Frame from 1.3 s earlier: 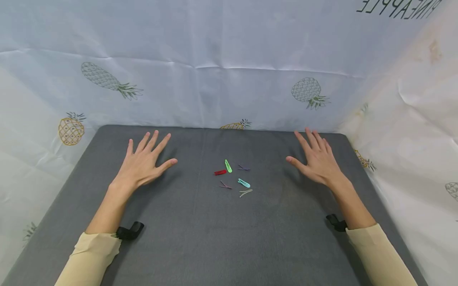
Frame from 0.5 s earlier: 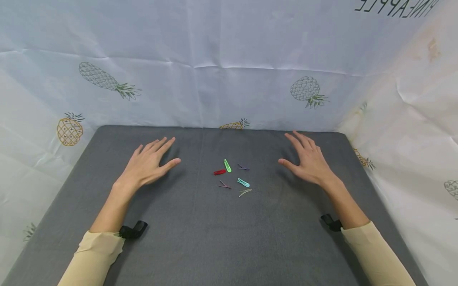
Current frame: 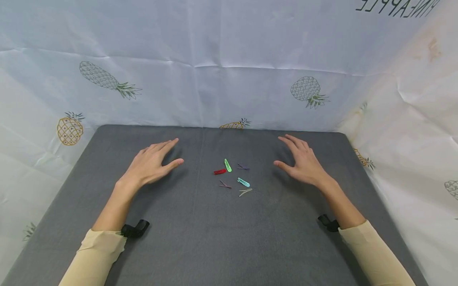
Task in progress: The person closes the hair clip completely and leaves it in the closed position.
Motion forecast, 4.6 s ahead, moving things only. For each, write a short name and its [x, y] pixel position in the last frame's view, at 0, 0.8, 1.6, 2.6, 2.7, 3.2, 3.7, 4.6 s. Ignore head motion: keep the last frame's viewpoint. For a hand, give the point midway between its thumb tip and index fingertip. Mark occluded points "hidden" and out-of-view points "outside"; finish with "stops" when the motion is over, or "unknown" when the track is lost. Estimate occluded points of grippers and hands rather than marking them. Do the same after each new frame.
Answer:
left hand: [177, 150] [183, 153] [198, 160] [219, 162] [221, 162] [231, 162] [238, 165] [239, 167]
right hand: [279, 150] [268, 157] [261, 160] [255, 163] [254, 163] [250, 165] [249, 166] [248, 168]

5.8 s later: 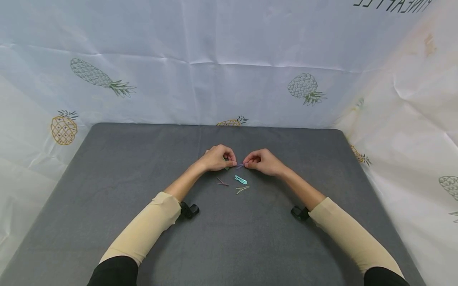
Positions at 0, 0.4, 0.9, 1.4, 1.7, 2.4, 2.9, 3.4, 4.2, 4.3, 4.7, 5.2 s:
purple hair clip: [240, 166] [239, 163] [239, 161] [238, 159] [238, 160] [238, 158] [238, 154] [238, 154] [240, 155] [240, 156] [240, 158] [240, 160]

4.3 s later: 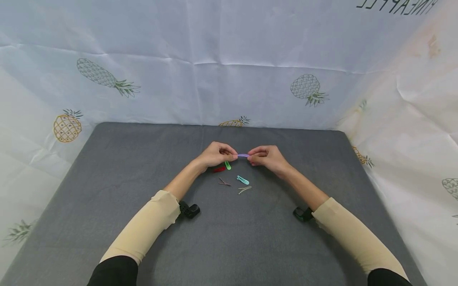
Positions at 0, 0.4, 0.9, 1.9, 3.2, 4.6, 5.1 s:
left hand: [236, 158] [237, 159] [237, 163] [236, 162] [236, 164] [238, 182] [239, 180]
right hand: [248, 157] [249, 159] [248, 163] [248, 162] [250, 167] [248, 182] [247, 184]

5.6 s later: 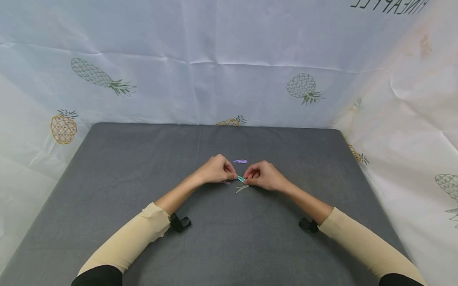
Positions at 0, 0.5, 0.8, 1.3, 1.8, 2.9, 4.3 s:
light blue hair clip: [240, 179] [241, 176] [241, 170] stops
left hand: [236, 179] [237, 178] [237, 173] [236, 167] stops
right hand: [244, 183] [245, 179] [246, 174] [246, 167] stops

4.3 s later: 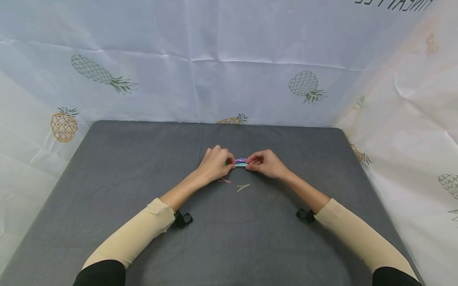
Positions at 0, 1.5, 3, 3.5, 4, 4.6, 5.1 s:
left hand: [235, 167] [235, 168] [236, 168] [240, 173] [237, 185] [237, 190] [237, 191]
right hand: [246, 167] [246, 168] [247, 167] [246, 170] [245, 176] [247, 185] [247, 187]

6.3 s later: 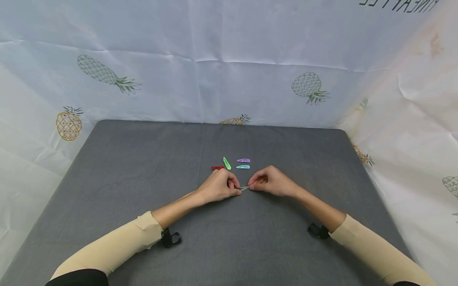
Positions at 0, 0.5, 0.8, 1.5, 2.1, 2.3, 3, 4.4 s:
cream hair clip: [245, 188] [245, 186] [245, 181] [242, 174] stops
left hand: [239, 193] [240, 191] [239, 184] [237, 176] stops
right hand: [250, 189] [251, 188] [251, 183] [249, 176] stops

